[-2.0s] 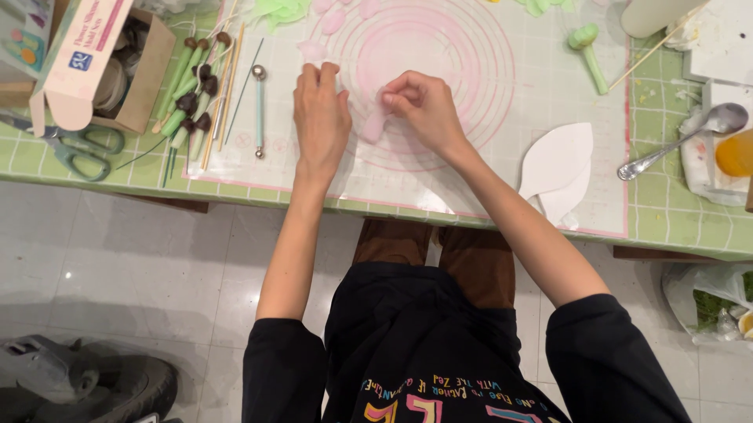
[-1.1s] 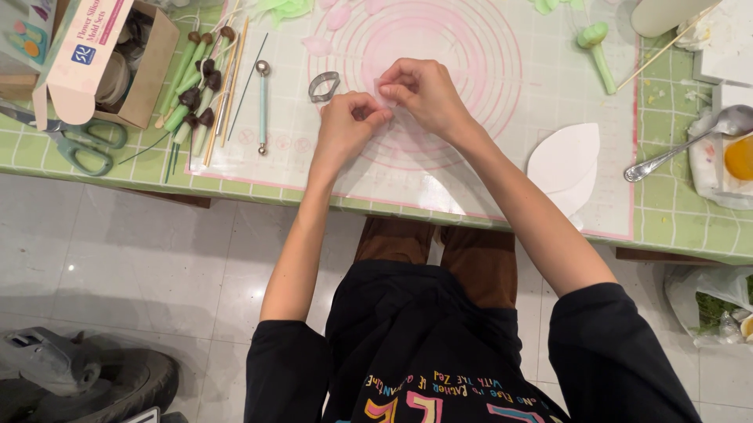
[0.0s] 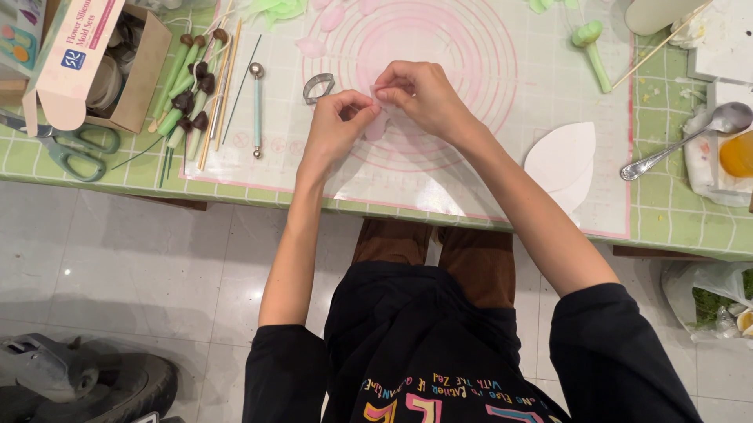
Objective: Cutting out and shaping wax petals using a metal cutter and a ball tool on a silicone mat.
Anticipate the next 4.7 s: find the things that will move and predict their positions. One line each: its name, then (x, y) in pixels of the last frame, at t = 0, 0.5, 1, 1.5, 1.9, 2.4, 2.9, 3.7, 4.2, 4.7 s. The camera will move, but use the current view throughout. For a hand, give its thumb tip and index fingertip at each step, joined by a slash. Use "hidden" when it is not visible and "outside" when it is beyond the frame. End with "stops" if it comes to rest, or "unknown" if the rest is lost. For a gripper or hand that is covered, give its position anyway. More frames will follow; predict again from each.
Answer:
thin pink wax petal: (376, 96) (376, 98) (375, 101) (376, 102) (376, 102) (389, 88) (446, 107) (552, 166) (587, 183) (589, 180)
left hand: (377, 110)/(377, 109) (378, 114)/(376, 115) (377, 115)/(375, 118) (376, 116)/(375, 117) (374, 116)/(374, 116) (370, 109)/(373, 110) (420, 103)/(422, 93) (536, 147)/(526, 154) (575, 174)/(576, 176) (586, 171)/(579, 170)
right hand: (382, 92)/(381, 89) (381, 95)/(381, 94) (380, 98)/(379, 96) (382, 98)/(380, 96) (380, 100)/(379, 98) (390, 92)/(391, 90) (453, 102)/(447, 100) (559, 169)/(556, 163) (596, 184)/(594, 176) (594, 181)/(590, 175)

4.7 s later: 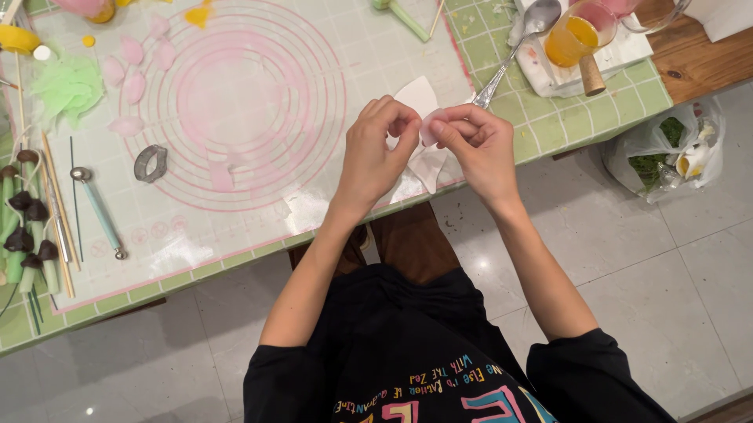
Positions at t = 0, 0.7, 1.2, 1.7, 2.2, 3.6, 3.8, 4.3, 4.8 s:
thin pink wax petal: (428, 129) (452, 122) (430, 151) (425, 150) (426, 158) hidden hidden hidden hidden
white leaf-shaped veiner mold half: (414, 109) (414, 109) (407, 118) (368, 114) (398, 130) (416, 132) stops
white leaf-shaped veiner mold half: (428, 162) (428, 162) (428, 162) (428, 162) (428, 162) hidden hidden hidden (421, 139)
left hand: (417, 124)/(412, 127) (286, 108)/(279, 72) (419, 131)/(400, 79) (363, 98)/(348, 62) (392, 114)/(383, 85) (410, 126)/(399, 109) (411, 130)/(402, 123) (411, 138)/(413, 129) (418, 203)/(420, 195)
right hand: (434, 126)/(432, 121) (461, 114)/(459, 112) (440, 142)/(440, 138) (427, 145)/(429, 143) (424, 154)/(427, 136) (431, 174)/(437, 141) (434, 175)/(437, 146) (438, 190)/(428, 162) (442, 193)/(433, 165)

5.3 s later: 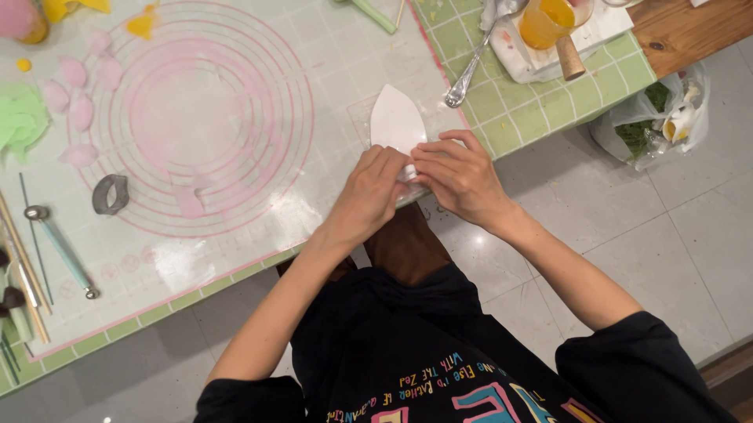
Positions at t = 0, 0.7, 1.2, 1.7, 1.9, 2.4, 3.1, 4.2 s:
left hand: (405, 194)/(409, 167) (409, 192)/(408, 162) (387, 173)/(395, 166) (401, 180)/(393, 153) (386, 167)/(395, 156) (381, 173)/(390, 146) (402, 163)/(394, 147) (390, 158)/(388, 143)
right hand: (421, 178)/(416, 163) (419, 170)/(414, 161) (417, 186)/(410, 150) (430, 154)/(414, 148) (425, 155)/(413, 145) (430, 145)/(410, 139) (429, 146)/(415, 136) (413, 150)/(417, 136)

